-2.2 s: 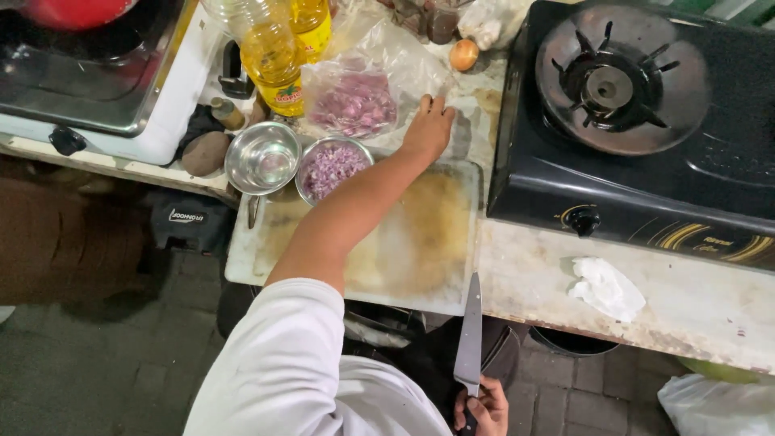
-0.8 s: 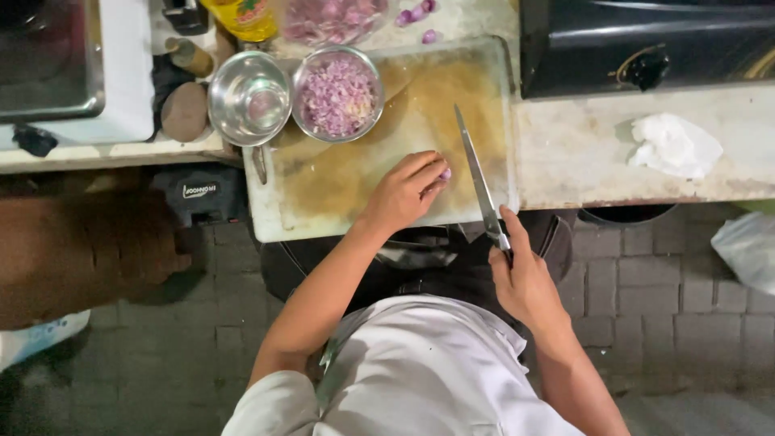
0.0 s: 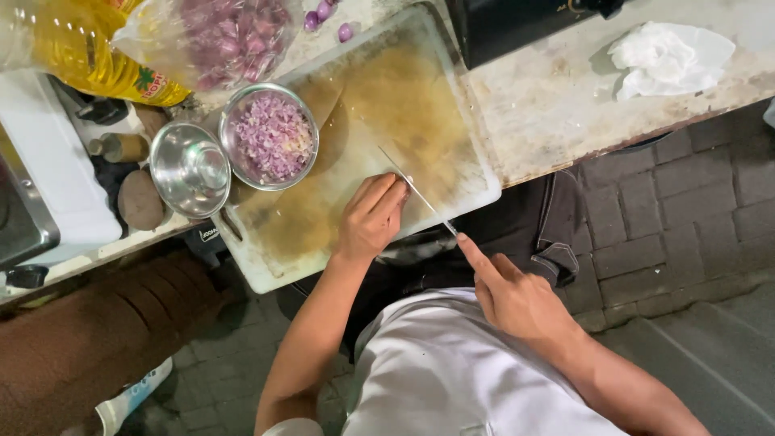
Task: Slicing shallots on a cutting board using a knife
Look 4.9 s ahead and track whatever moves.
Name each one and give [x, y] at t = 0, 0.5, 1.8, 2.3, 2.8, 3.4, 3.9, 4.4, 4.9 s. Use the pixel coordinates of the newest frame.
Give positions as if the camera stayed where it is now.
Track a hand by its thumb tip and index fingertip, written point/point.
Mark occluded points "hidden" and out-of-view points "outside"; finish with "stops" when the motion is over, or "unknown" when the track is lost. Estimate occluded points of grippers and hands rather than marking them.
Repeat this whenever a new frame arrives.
black-handled kitchen knife: [436, 212] [427, 203] [419, 189] [446, 230] [416, 189] [432, 212] [428, 201] stops
right hand: [486, 276]/[460, 236] [470, 260]/[443, 220] [463, 247]/[437, 202] [490, 306]/[471, 255] [461, 247]/[435, 203] [476, 272]/[449, 227] [472, 262]/[446, 213] [475, 266]/[448, 222] [472, 264]/[447, 214]

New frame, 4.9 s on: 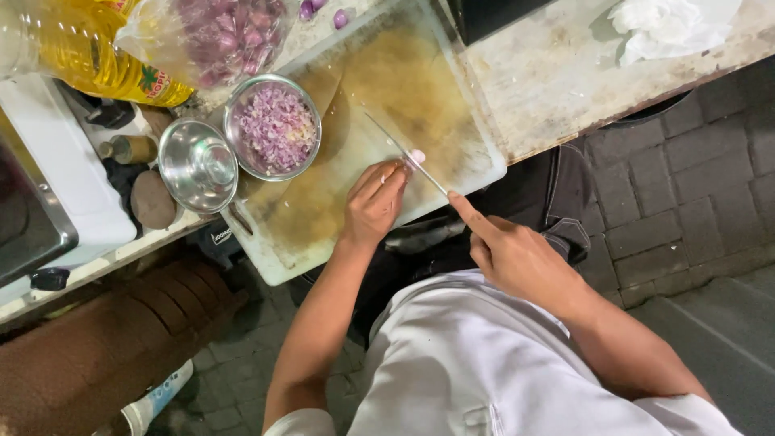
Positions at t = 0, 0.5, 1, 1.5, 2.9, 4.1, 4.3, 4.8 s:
black-handled kitchen knife: [432, 180] [435, 187] [434, 177] [443, 195] [427, 181] [442, 190] [443, 189] [432, 180]
right hand: [481, 239]/[452, 190] [484, 241]/[453, 196] [481, 233]/[456, 189] [492, 251]/[467, 204] [472, 228]/[443, 181] [486, 231]/[460, 188] [489, 231]/[462, 187] [473, 213]/[447, 174]

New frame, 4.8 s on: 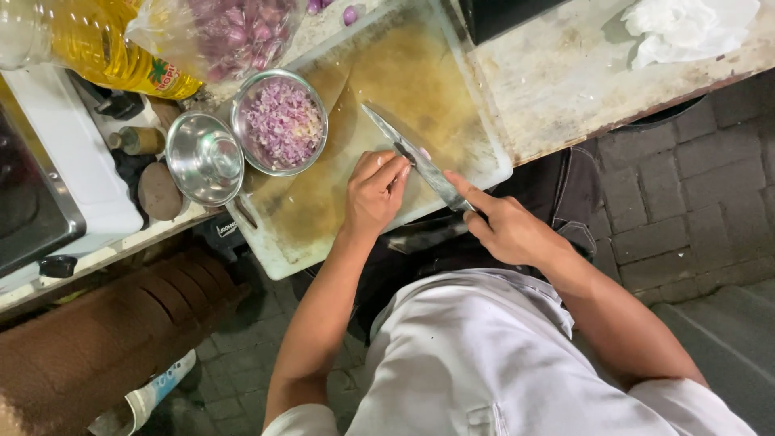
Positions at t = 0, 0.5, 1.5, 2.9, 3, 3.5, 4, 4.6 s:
black-handled kitchen knife: [436, 179] [476, 168] [457, 187] [471, 214] [471, 213] [475, 208] [469, 210] [469, 210]
left hand: [405, 164]/[408, 164] [410, 166]/[410, 161] [431, 187]/[451, 179] [414, 159]/[418, 158] [412, 160]/[417, 154] [398, 148]/[395, 142] [418, 146]/[421, 139] [413, 161]/[408, 154]
right hand: [476, 214]/[451, 174] [517, 218]/[497, 166] [485, 225]/[469, 207] [496, 261]/[490, 230] [498, 260]/[491, 230] [502, 258]/[498, 228] [498, 261]/[492, 229] [497, 259]/[492, 228]

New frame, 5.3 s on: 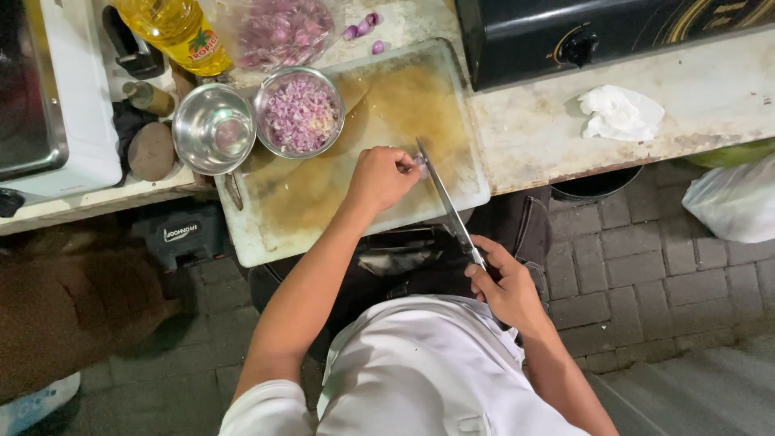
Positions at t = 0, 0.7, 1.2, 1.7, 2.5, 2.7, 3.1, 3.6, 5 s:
black-handled kitchen knife: [455, 219] [455, 221] [451, 221] [451, 194] [433, 174] [430, 165] [434, 174] [423, 154] [424, 163]
right hand: [473, 268]/[473, 241] [472, 268]/[470, 240] [470, 266]/[465, 242] [473, 249]/[464, 210] [453, 229]/[442, 190] [454, 206]/[444, 172] [455, 208]/[444, 172] [442, 206]/[434, 165] [444, 202]/[432, 160]

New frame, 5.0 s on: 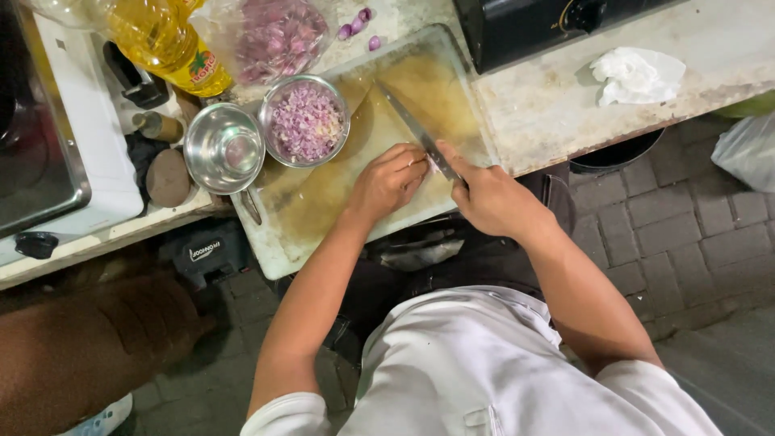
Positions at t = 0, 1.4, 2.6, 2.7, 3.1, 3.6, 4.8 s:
black-handled kitchen knife: [436, 155] [434, 162] [429, 151] [431, 153] [426, 160] [416, 146] [469, 194]
left hand: [422, 167]/[431, 167] [422, 165]/[426, 169] [420, 169]/[424, 166] [416, 168]/[420, 163] [416, 161]/[415, 165] [415, 161]/[414, 167] [450, 177]/[455, 168]
right hand: [461, 192]/[444, 151] [459, 199]/[442, 157] [450, 187]/[435, 145] [455, 187]/[439, 145] [452, 200]/[438, 158] [443, 193]/[429, 150] [510, 239]/[522, 221]

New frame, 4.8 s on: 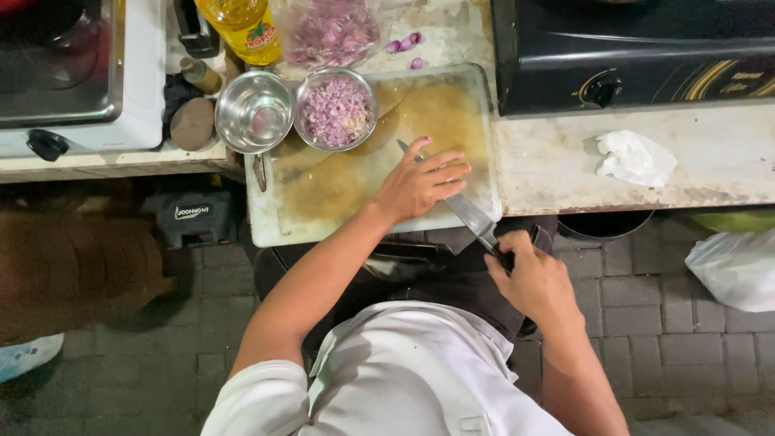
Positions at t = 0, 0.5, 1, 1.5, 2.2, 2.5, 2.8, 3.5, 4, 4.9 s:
black-handled kitchen knife: [467, 213] [497, 231] [437, 205] [408, 184] [400, 202] [364, 201] [379, 197] [376, 188] [383, 188] [382, 201]
left hand: [456, 191]/[461, 186] [414, 148]/[423, 133] [453, 158]/[439, 134] [424, 147]/[401, 116] [234, 83]/[290, 43] [223, 91]/[282, 41] [219, 96]/[282, 44] [213, 105]/[285, 48] [202, 118]/[260, 60] [282, 130]/[329, 85]
right hand: [494, 264]/[509, 251] [516, 276]/[515, 249] [440, 235]/[443, 225] [412, 235]/[418, 221] [424, 245]/[420, 226] [391, 238]/[386, 221] [401, 234]/[399, 214] [401, 229]/[396, 209] [404, 226]/[401, 209] [408, 239]/[401, 217]

